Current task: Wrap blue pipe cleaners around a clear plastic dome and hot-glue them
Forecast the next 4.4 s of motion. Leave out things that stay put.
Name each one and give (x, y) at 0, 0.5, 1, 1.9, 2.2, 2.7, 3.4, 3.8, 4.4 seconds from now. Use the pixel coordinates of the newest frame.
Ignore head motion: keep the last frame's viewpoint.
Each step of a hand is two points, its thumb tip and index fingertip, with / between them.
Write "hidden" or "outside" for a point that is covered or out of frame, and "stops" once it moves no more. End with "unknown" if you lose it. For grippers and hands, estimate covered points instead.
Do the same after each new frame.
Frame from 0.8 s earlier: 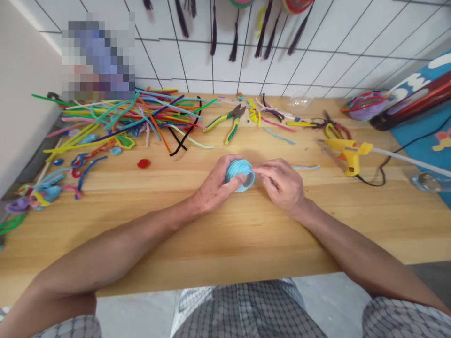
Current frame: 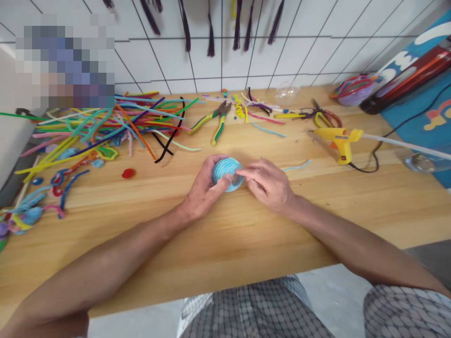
left hand: (232, 175)/(227, 159) (232, 175)/(227, 160) (235, 176)/(228, 161) (237, 181)/(232, 164) stops
right hand: (249, 177)/(231, 174) (248, 178)/(232, 175) (245, 178)/(234, 176) (243, 177)/(243, 182) (245, 177)/(244, 182) (246, 178)/(244, 183) (246, 176)/(244, 179) (244, 176)/(241, 181) (246, 178)/(235, 178)

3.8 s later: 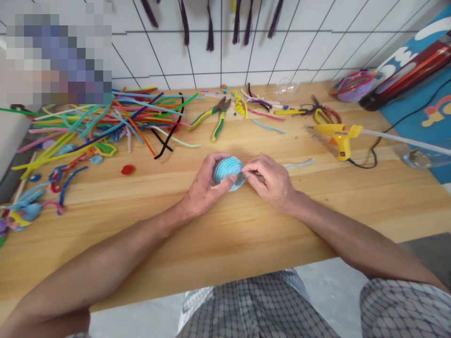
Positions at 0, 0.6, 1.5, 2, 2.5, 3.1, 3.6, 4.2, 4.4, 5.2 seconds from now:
long light blue pipe cleaner: (288, 166) (287, 168) (281, 162) (279, 163) (283, 164) (285, 165) (285, 163) (285, 162) (286, 162) (263, 177)
left hand: (236, 176)/(228, 159) (236, 176)/(229, 159) (230, 171)/(227, 158) (233, 173)/(227, 158) (236, 177)/(229, 160) (233, 177)/(228, 154) (237, 181)/(236, 178) (238, 181)/(239, 181) (239, 182)/(240, 182) (236, 177)/(236, 176)
right hand: (244, 172)/(241, 176) (246, 173)/(235, 173) (236, 183)/(233, 169) (237, 183)/(232, 170) (244, 173)/(240, 172) (244, 173)/(240, 174) (244, 176)/(242, 177) stops

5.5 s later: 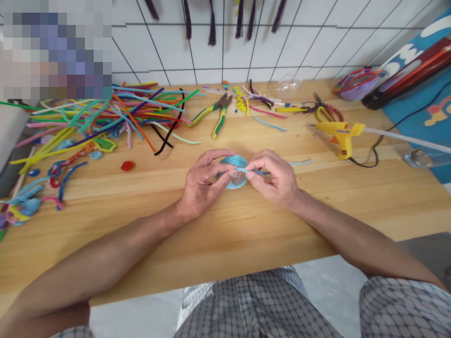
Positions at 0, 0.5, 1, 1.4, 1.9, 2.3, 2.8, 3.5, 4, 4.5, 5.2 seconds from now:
long light blue pipe cleaner: (264, 174) (263, 175) (266, 171) (266, 170) (263, 174) (262, 175) (262, 177) (251, 169) (247, 169) (256, 170) (293, 170)
left hand: (236, 173)/(237, 171) (234, 172)/(235, 172) (236, 177)/(234, 156) (230, 173)/(230, 156) (235, 173)/(230, 173) (232, 171)/(231, 173) (234, 170)/(230, 168) (238, 178)/(235, 153) (239, 180)/(234, 152) (230, 169)/(235, 155) (228, 167)/(233, 155)
right hand: (246, 173)/(246, 174) (244, 175)/(244, 177) (248, 169)/(245, 169) (249, 168)/(246, 169) (245, 174)/(242, 174) (243, 174)/(240, 175) (245, 171)/(242, 174) (247, 168)/(245, 171) (248, 169)/(245, 172) (247, 169)/(244, 172) (249, 169)/(237, 168)

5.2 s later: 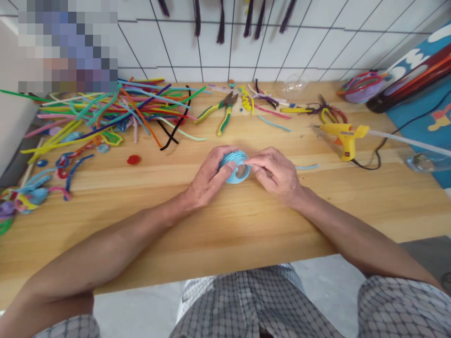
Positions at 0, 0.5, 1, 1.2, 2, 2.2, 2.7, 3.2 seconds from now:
clear plastic dome wrapped in blue pipe cleaners: (235, 166) (235, 167) (234, 168) (234, 168) (228, 167) (225, 165) (226, 166) (229, 169)
long light blue pipe cleaner: (297, 168) (296, 167) (296, 167) (297, 166) (280, 159) (278, 154) stops
left hand: (234, 164)/(239, 152) (236, 165)/(239, 153) (238, 167)/(239, 154) (238, 168)/(239, 155) (232, 166)/(228, 153) (229, 165)/(226, 152) (232, 165)/(225, 152) (234, 167)/(229, 154)
right hand: (254, 166)/(242, 165) (254, 167)/(241, 166) (254, 169)/(240, 167) (252, 168)/(243, 166) (243, 174)/(233, 167) (236, 176)/(228, 165) (236, 176)/(228, 166) (242, 174)/(234, 166)

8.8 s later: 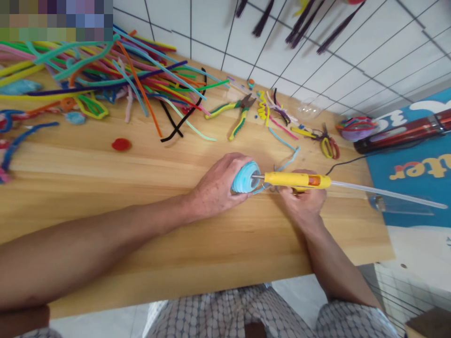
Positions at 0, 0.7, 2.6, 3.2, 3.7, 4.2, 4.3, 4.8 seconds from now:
yellow hot glue gun: (299, 180) (300, 180) (328, 150) (332, 154) (338, 156) stops

